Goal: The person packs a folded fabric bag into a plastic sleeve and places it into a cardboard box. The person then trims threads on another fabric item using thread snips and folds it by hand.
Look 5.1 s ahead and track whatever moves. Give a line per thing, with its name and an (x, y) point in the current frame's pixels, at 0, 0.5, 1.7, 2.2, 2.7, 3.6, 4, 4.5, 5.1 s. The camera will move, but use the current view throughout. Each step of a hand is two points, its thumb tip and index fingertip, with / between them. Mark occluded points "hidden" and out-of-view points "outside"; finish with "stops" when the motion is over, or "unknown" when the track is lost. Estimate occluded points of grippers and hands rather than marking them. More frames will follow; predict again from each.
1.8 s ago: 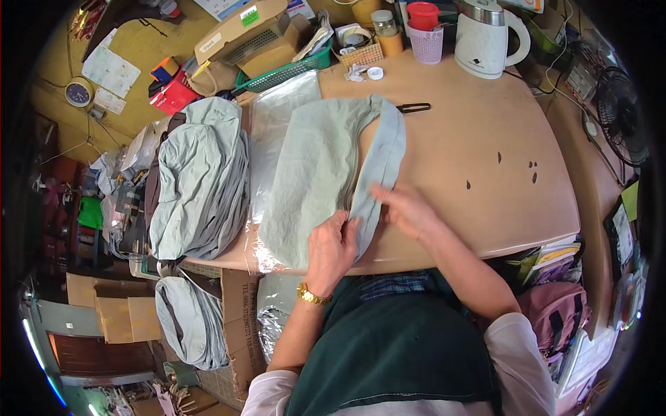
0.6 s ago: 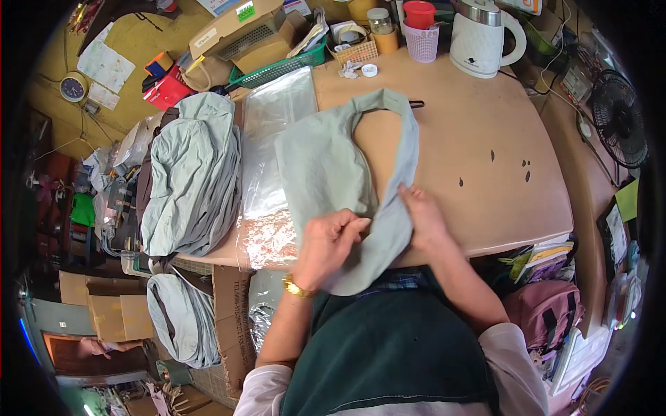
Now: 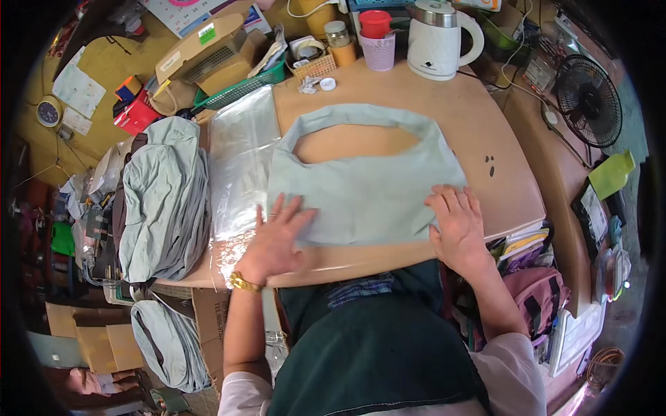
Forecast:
pale green fabric shoulder bag: (362, 189) (369, 178) (348, 198) (339, 203) (338, 207) (364, 196) (365, 195) (360, 188) (367, 177)
clear plastic sleeve: (241, 182) (241, 182) (241, 182) (241, 182) (241, 182) (241, 182) (241, 182) (245, 191) (230, 189)
left hand: (297, 247)/(311, 212) (309, 237)/(310, 230) (262, 182)/(269, 178) (339, 217)/(328, 186) (353, 231)/(335, 198) (350, 279)/(334, 238) (350, 276)/(337, 230) (235, 270)/(230, 261) (212, 240)/(207, 231)
right hand: (432, 236)/(427, 211) (460, 175)/(456, 169) (423, 121)/(395, 134) (395, 132)/(390, 132) (384, 191)/(386, 151) (267, 214)/(262, 187) (361, 238)/(354, 204) (400, 193)/(397, 163) (189, 242)/(190, 240)

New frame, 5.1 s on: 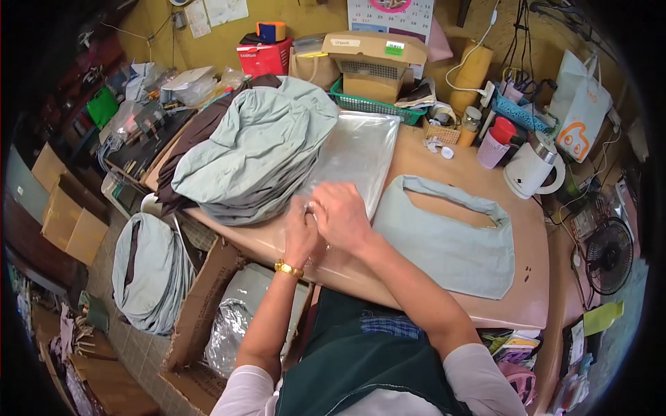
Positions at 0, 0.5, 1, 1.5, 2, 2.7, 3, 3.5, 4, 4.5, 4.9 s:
clear plastic sleeve: (343, 182) (349, 192) (346, 186) (339, 184) (339, 190) (237, 263) (205, 320) (372, 295) (404, 297) (397, 299) (398, 300)
left hand: (315, 213)/(315, 202) (330, 208)/(327, 207) (327, 201)/(325, 185) (296, 207)/(292, 198) (297, 233)/(297, 227) (106, 333)/(104, 323) (137, 342)/(127, 340) (398, 266)/(388, 245) (418, 268)/(403, 261) (422, 251)/(426, 268) (412, 248)/(418, 266)
right hand: (317, 202)/(320, 200) (323, 282)/(323, 276) (331, 204)/(333, 177) (309, 217)/(318, 191) (311, 238)/(313, 215) (316, 221)/(320, 210) (289, 284)/(283, 286) (459, 263)/(450, 266) (428, 269)/(437, 266) (421, 253)/(430, 264) (409, 264)/(420, 274)

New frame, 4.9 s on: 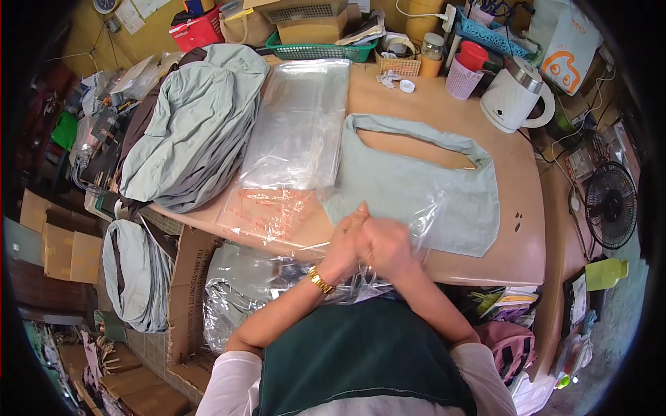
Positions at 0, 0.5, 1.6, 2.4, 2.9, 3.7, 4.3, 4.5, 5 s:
clear plastic sleeve: (359, 265) (358, 257) (359, 261) (341, 260) (335, 255) (354, 242) (383, 229) (361, 239) (384, 247)
left hand: (360, 207)/(370, 228) (343, 212)/(341, 214) (361, 227)/(356, 197) (284, 171)/(296, 183) (216, 128)/(232, 136) (267, 147)/(291, 149) (304, 199)/(309, 207) (272, 156)/(280, 176) (325, 220)/(329, 216)
right hand: (352, 230)/(369, 240) (390, 219)/(391, 223) (387, 227)/(394, 225) (410, 308)/(406, 292) (427, 327)/(421, 310) (455, 282)/(450, 275) (490, 223)/(483, 224) (438, 258)/(432, 260) (502, 213)/(494, 211)

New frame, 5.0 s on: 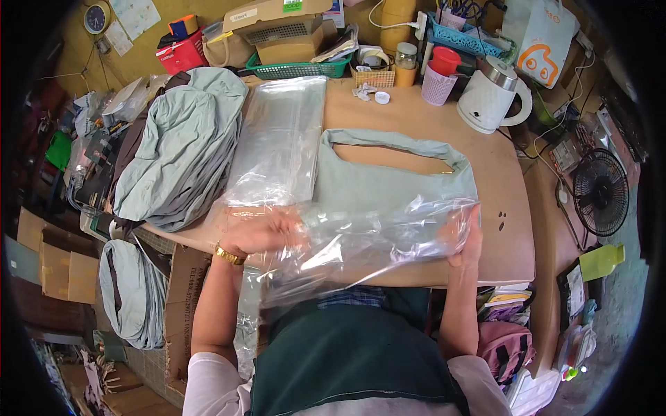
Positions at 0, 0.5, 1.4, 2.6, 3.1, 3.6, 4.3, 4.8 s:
pale green fabric shoulder bag: (393, 194) (393, 194) (393, 194) (393, 194) (415, 203) (428, 215) (418, 227) (446, 202)
clear plastic sleeve: (359, 255) (327, 247) (315, 232) (344, 94) (322, 134) (322, 166) (301, 182) (317, 177)
left hand: (299, 232)/(304, 229) (264, 194)/(269, 200) (235, 185)/(249, 188) (227, 187)/(242, 164) (387, 218)/(364, 203) (390, 264)/(378, 227) (244, 230)/(244, 217) (264, 207)/(282, 150)
right hand: (479, 213)/(470, 213) (410, 288)/(402, 270) (423, 255)/(410, 266) (452, 177)/(459, 154) (430, 249)/(452, 220) (458, 232)/(453, 229) (406, 212)/(407, 199) (484, 184)/(486, 187)

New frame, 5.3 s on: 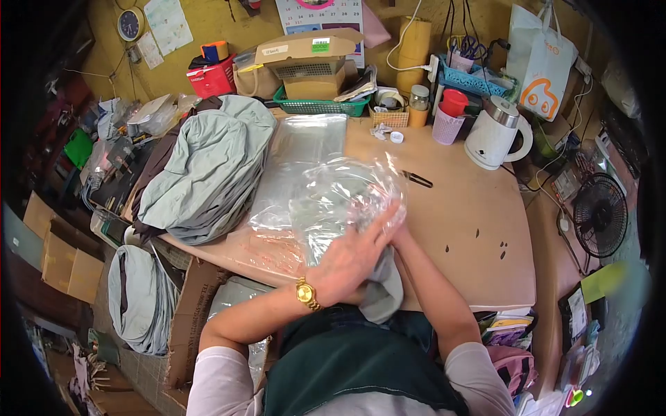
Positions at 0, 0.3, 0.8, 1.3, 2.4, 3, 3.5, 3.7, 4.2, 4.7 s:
pale green fabric shoulder bag: (356, 227) (370, 195) (440, 223) (415, 233) (397, 240) (436, 242) (418, 256) (415, 255) (406, 251) (402, 253)
clear plastic sleeve: (349, 208) (364, 190) (407, 230) (407, 229) (416, 260) (432, 262) (419, 274) (417, 274) (414, 265) (413, 266)
left hand: (359, 252)/(397, 218) (336, 234)/(330, 218) (394, 310)/(390, 304) (353, 331)/(355, 308) (506, 333)/(508, 321) (389, 272)/(354, 235) (364, 289)/(361, 253) (338, 249)/(342, 249) (338, 242)/(341, 245) (347, 246)/(359, 248)
right hand: (359, 201)/(360, 189) (406, 171)/(402, 161) (449, 183)/(458, 169) (387, 238)/(382, 216) (391, 214)/(402, 188) (373, 240)/(375, 214) (351, 263)/(348, 231) (348, 272)/(341, 246) (412, 220)/(428, 196) (413, 220)/(424, 192)

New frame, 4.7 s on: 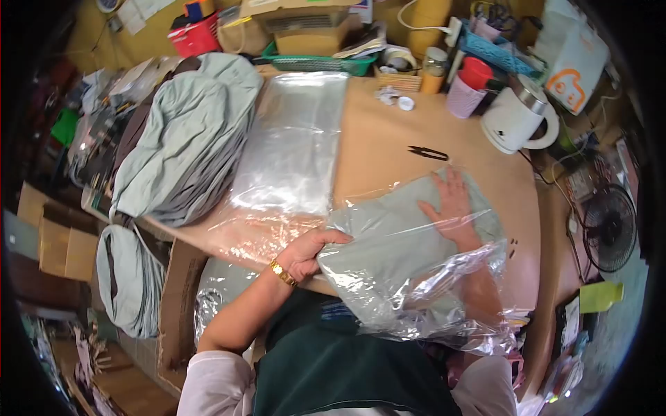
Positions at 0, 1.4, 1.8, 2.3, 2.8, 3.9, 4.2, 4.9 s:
pale green fabric shoulder bag: (406, 248) (413, 244) (393, 237) (304, 176) (300, 203) (325, 219) (329, 221) (329, 226)
clear plastic sleeve: (416, 262) (427, 262) (403, 255) (347, 205) (343, 205) (377, 217) (378, 226) (379, 222)
left hand: (343, 237)/(356, 238) (354, 237)/(342, 216) (320, 211)/(326, 209) (227, 154)/(237, 146) (245, 234)/(253, 227) (391, 277)/(384, 229) (394, 283)/(388, 234) (330, 127)/(321, 115)
right hand: (420, 206)/(436, 174) (369, 250)/(368, 209) (398, 273)/(400, 235) (418, 227)/(404, 187) (399, 268)/(394, 248) (449, 232)/(470, 209) (455, 196)/(479, 160) (476, 184)/(481, 193)

